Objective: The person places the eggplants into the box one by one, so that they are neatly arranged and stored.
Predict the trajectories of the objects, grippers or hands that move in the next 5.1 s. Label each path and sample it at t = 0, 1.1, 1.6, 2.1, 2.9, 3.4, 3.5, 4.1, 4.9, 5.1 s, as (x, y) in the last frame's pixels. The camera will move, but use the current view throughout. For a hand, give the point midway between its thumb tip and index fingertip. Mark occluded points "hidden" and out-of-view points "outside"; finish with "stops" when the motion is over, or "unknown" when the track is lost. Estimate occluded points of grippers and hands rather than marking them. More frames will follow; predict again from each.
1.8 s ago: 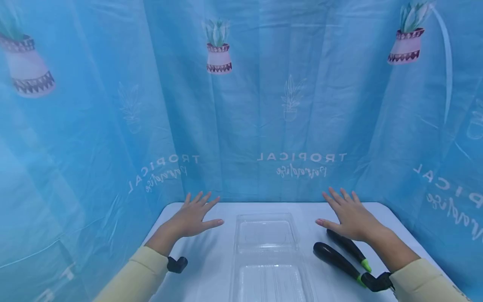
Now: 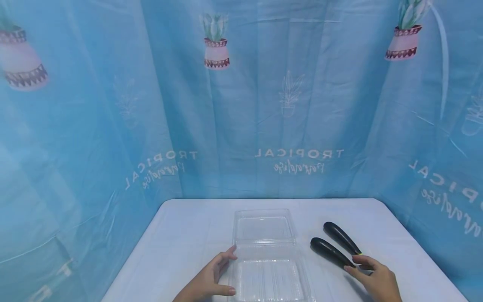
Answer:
dark purple eggplant with green stem: (334, 255) (335, 253) (335, 249) (327, 244) (279, 249) (266, 257) (265, 258) (262, 257) (262, 257) (267, 264)
right hand: (340, 260) (343, 261) (345, 258) (337, 251) (289, 250) (274, 254) stops

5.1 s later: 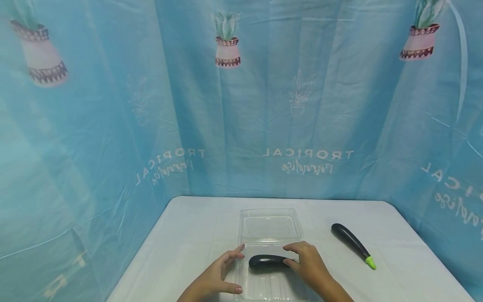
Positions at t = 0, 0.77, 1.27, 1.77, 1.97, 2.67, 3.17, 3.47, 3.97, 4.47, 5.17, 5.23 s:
dark purple eggplant with green stem: (353, 242) (353, 242) (353, 242) (352, 242) (353, 242) (351, 240) (332, 234) (307, 234) (280, 264) (275, 281) (273, 288) (273, 288)
right hand: (278, 253) (331, 232) (356, 246) (356, 250) (355, 249) (356, 247) (337, 241) (314, 240) (290, 263) (284, 276) (278, 286) (278, 287)

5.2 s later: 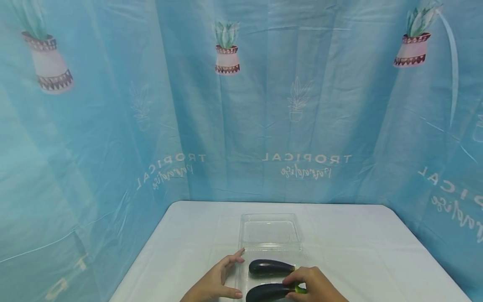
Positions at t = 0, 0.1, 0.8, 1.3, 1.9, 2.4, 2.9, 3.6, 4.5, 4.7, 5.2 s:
clear plastic clamshell box: (272, 256) (272, 256) (272, 256) (272, 256) (272, 256) (272, 256) (271, 256) (272, 248) (273, 269) (274, 272) (275, 276)
left hand: (238, 273) (238, 273) (238, 273) (237, 267) (230, 243) (231, 241) (232, 240) (230, 239) (232, 248) (232, 249) (234, 258)
right hand: (278, 289) (279, 290) (283, 272) (304, 249) (300, 242) (299, 241) (299, 241) (300, 240) (301, 248) (302, 248) (304, 254)

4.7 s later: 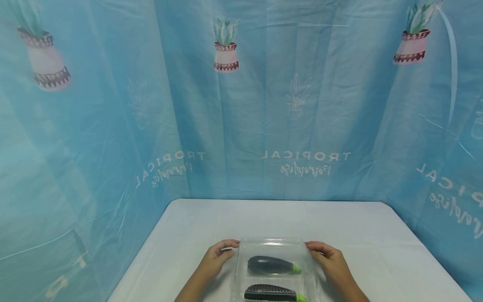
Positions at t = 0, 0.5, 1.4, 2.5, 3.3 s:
left hand: (232, 246) (233, 255) (232, 265) (233, 268) (232, 269)
right hand: (301, 246) (303, 251) (306, 265) stops

